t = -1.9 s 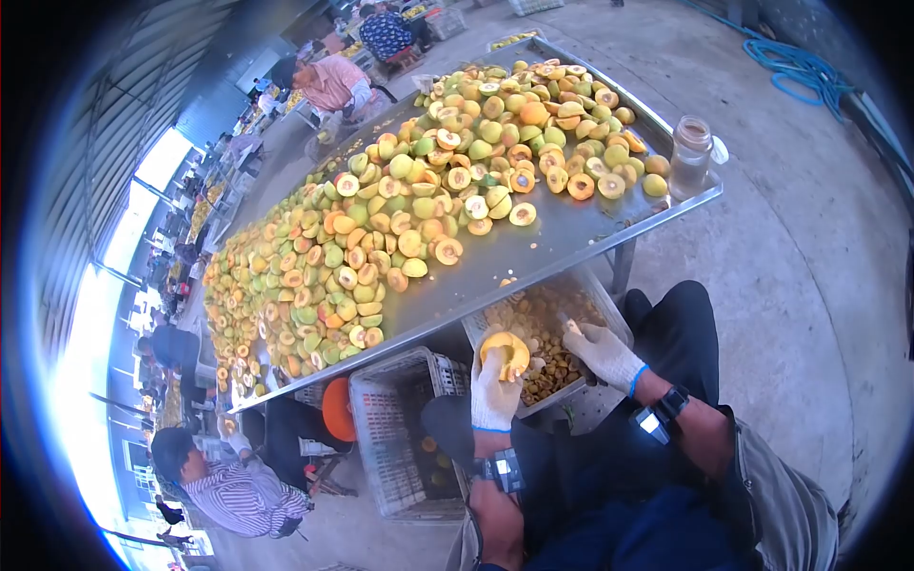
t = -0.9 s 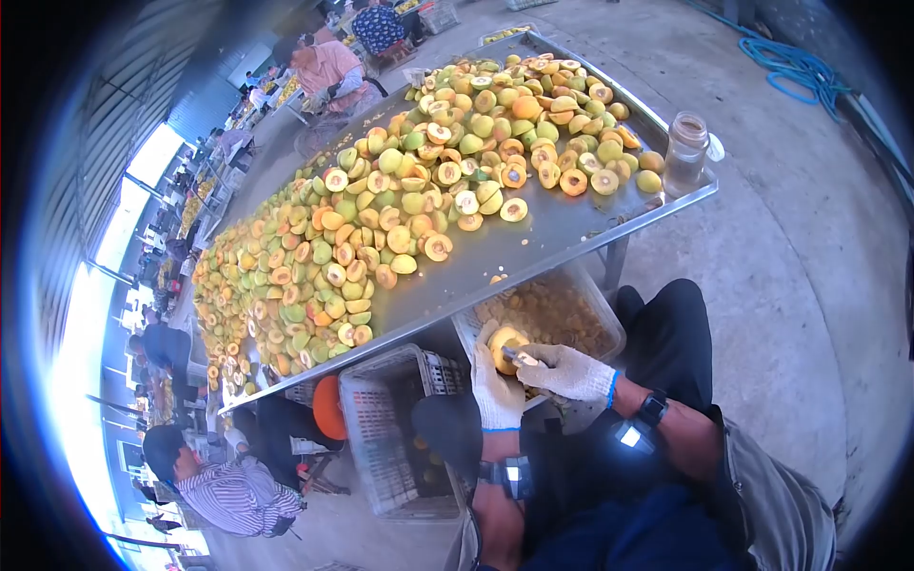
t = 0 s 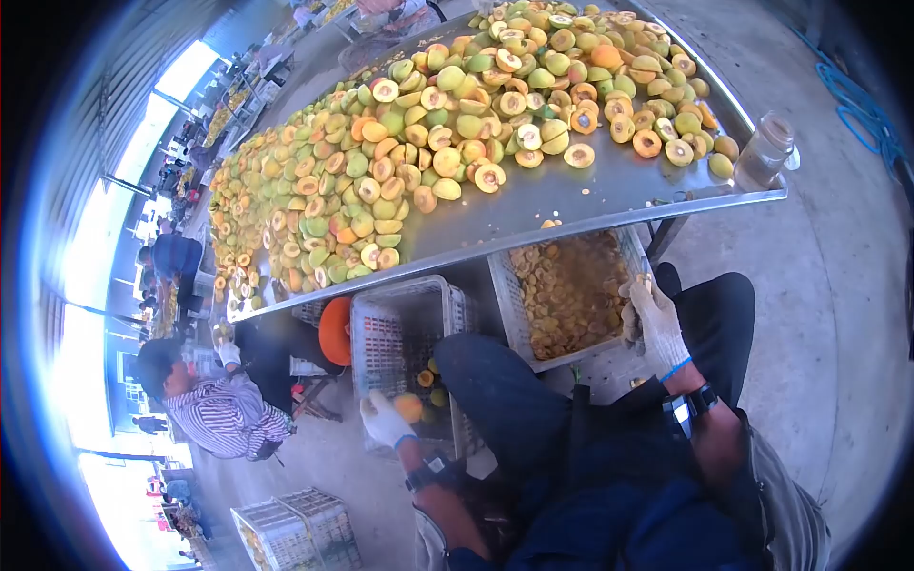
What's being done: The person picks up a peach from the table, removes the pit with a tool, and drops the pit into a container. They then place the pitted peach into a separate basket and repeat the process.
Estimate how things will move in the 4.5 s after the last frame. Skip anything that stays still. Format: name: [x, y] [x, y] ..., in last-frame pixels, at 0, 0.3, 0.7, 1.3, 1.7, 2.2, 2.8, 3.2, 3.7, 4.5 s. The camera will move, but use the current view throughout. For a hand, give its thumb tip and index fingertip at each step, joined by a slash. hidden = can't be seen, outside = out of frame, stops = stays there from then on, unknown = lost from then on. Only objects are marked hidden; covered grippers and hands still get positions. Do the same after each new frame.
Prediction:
metal pitting tool: [641, 283] [645, 282] [649, 276] [662, 265] [639, 270] [596, 303] [591, 319] [591, 319] [591, 323] [596, 328]
yellow peach half: [408, 408] [412, 409] [419, 411] [428, 414] stops
pale green-skinned peach half: [578, 156] [578, 156] [578, 156] [576, 151] [606, 280] [563, 308] [577, 309] [577, 312] [578, 314] [589, 311]
left hand: [370, 395]/[363, 397] [372, 358]/[370, 353] [580, 148]/[561, 159] [593, 160]/[584, 167] [613, 288]/[610, 264] [531, 298]/[560, 289] [551, 295]/[572, 287] [548, 293]/[572, 288] [551, 290]/[578, 292] [554, 282]/[590, 291]
right hand: [635, 285]/[624, 293] [635, 284]/[626, 295] [641, 276]/[629, 285] [655, 268]/[640, 276] [637, 274]/[621, 276] [595, 319]/[590, 317] [590, 331]/[601, 311] [588, 333]/[601, 314] [589, 331]/[601, 321] [595, 337]/[599, 328]

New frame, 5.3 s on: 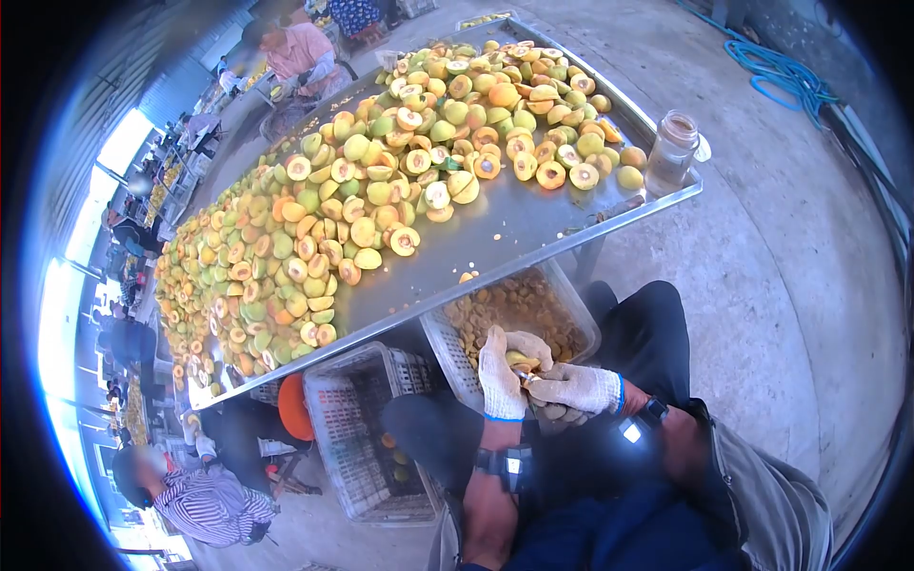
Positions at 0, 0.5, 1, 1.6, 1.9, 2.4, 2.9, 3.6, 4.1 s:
metal pitting tool: [531, 378] [537, 346] [541, 335] [526, 347] [541, 327] [547, 316] [546, 330] [525, 349] [526, 348]
pale green-skinned peach half: [520, 363] [483, 354] hidden hidden hidden hidden hidden hidden hidden
orange-yellow peach half: [404, 241] [404, 241] [404, 241] [419, 243] [449, 274] [517, 334] [523, 350] [508, 348] [510, 343]
left hand: [489, 329]/[528, 352] [458, 335]/[490, 334] [315, 353]/[315, 351] [420, 241]/[403, 233] [450, 266]/[453, 258] [488, 325]/[507, 308] [515, 334]/[530, 324] [474, 334]/[500, 324] [477, 329]/[502, 320]
right hand: [531, 380]/[547, 403] [542, 354]/[545, 379] [536, 343]/[541, 360] [524, 358]/[528, 361] [536, 342]/[539, 346] [541, 338]/[543, 317] [536, 344]/[547, 341] [524, 363]/[539, 360] [523, 356]/[536, 347]

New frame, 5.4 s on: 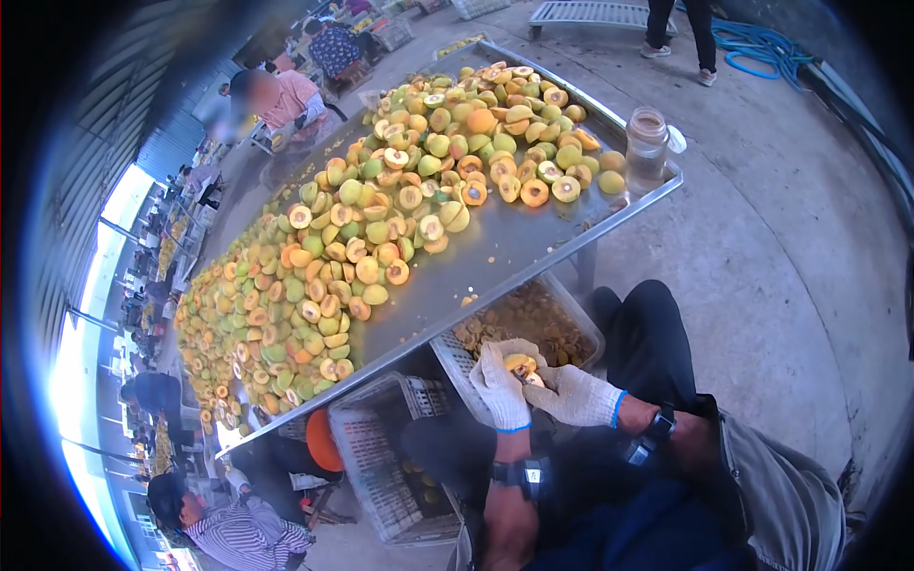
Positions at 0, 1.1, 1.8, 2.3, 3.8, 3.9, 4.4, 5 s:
metal pitting tool: [533, 378] [541, 376] [554, 386] [540, 389] [526, 360] [527, 365] [506, 355] [509, 359]
orange-yellow peach half: [520, 367] [525, 367] [537, 380] [522, 375] hidden hidden hidden hidden
orange peach half: [397, 273] [397, 273] [397, 273] [397, 273] [403, 273] [409, 276] [467, 345] [496, 355]
left hand: [485, 346]/[525, 352] [484, 345]/[526, 341] [508, 350]/[551, 375] [484, 346]/[516, 355] [404, 268]/[395, 282] [407, 270]/[396, 281] [459, 343]/[464, 324] [462, 345]/[485, 329]
right hand: [525, 391]/[539, 394] [533, 388]/[540, 393] [542, 401]/[560, 418] [544, 395]/[560, 415] [521, 369]/[532, 382] [522, 373]/[532, 385] [507, 365]/[516, 374] [509, 369]/[513, 350]

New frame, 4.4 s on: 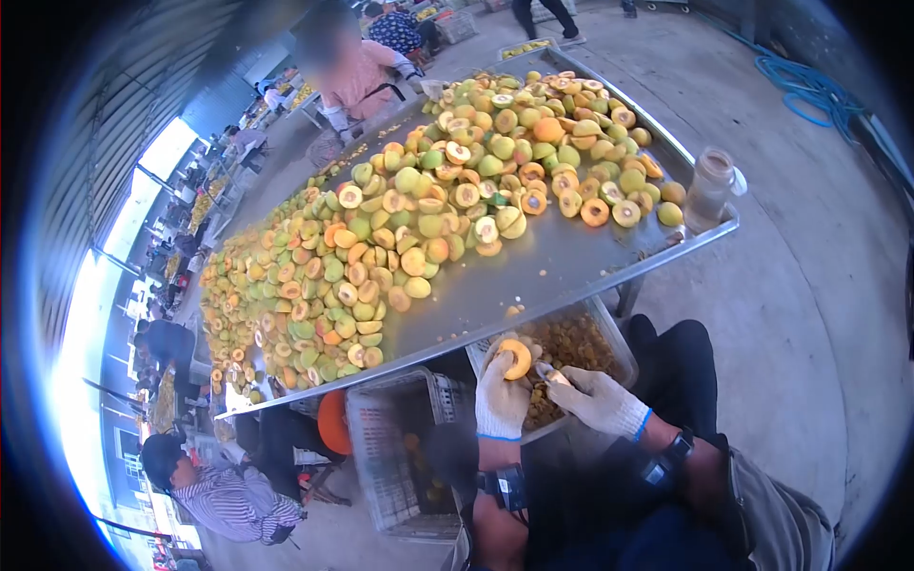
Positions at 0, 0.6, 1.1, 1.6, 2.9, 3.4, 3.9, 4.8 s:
metal pitting tool: [553, 375] [553, 379] [557, 389] [561, 394] [573, 397] [587, 387] [595, 381] [581, 402]
orange peach half: [513, 358] [540, 373] [545, 382] [553, 388] [571, 388] [579, 380] [571, 379] [566, 392]
left hand: [505, 355]/[512, 336] [507, 357]/[533, 344] [512, 361]/[546, 361] [511, 370]/[546, 367] [531, 366]/[563, 359] [541, 363]/[571, 354] [542, 375]/[551, 351] [540, 376]/[551, 363]
right hand: [553, 385]/[557, 395] [553, 389]/[557, 370] [551, 398]/[560, 367] [557, 405]/[562, 380] [571, 406]/[566, 413] [588, 394]/[579, 392] [602, 383]/[595, 418] [581, 416]/[589, 414]

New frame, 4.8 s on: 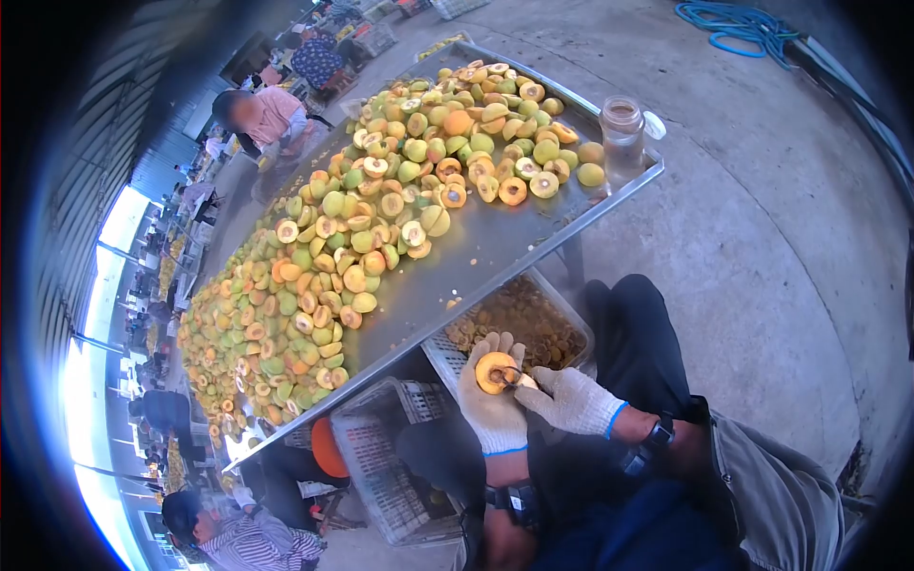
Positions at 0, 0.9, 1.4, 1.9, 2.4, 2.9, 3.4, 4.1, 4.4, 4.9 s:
metal pitting tool: [521, 380] [517, 381] [515, 389] [519, 395] [526, 392] [532, 386] [545, 339] [534, 350] [533, 351] [514, 361]
orange peach half: [496, 373] [503, 381] [497, 382] [500, 385] [511, 383] [507, 378] [441, 386] [355, 493] [355, 481] [355, 457]
left hand: [473, 362]/[484, 347] [473, 367]/[493, 357] [454, 368]/[487, 368] [455, 366]/[494, 376] [467, 357]/[506, 374] [464, 361]/[499, 363] [429, 390]/[431, 369] [359, 479]/[360, 482] [407, 498]/[405, 508] [333, 456]/[333, 441]
right hand: [521, 393]/[535, 390] [514, 390]/[531, 390] [512, 397]/[523, 398] [510, 401]/[529, 421] [521, 402]/[540, 423] [537, 369]/[549, 401] [545, 344]/[550, 372] [539, 354]/[544, 379] [535, 354]/[542, 378] [516, 365]/[526, 387]

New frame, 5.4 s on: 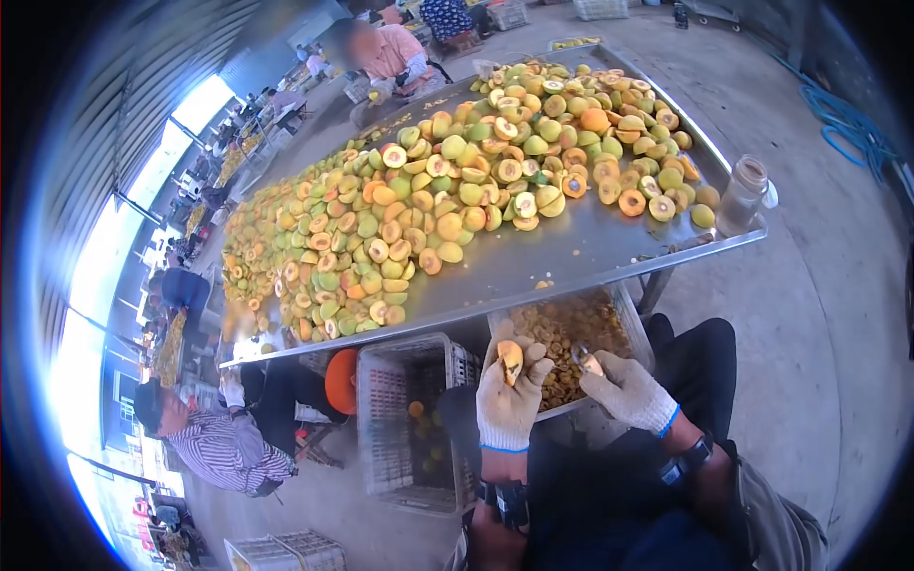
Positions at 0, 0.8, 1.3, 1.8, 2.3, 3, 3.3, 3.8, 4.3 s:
metal pitting tool: [587, 360] [568, 371] [561, 370] [558, 368] [558, 364] [556, 361] [557, 360] [577, 352] [563, 359]
orange peach half: [510, 360] [519, 357] [527, 363] [527, 369] [528, 372] [530, 375] [534, 378] [533, 376] [516, 369]
left hand: [495, 358]/[504, 328] [520, 362]/[511, 336] [530, 364]/[518, 340] [526, 373]/[525, 350] [530, 374]/[530, 359] [531, 375]/[532, 357] [533, 377]/[537, 364] [534, 375]/[532, 354] [512, 370]/[513, 350]
right hand: [586, 375]/[588, 380] [571, 386]/[573, 364] [581, 372]/[569, 354] [580, 368]/[565, 357] [580, 365]/[566, 360] [576, 364]/[567, 355] [580, 360]/[571, 354] [586, 354]/[587, 346] [566, 366]/[572, 354]

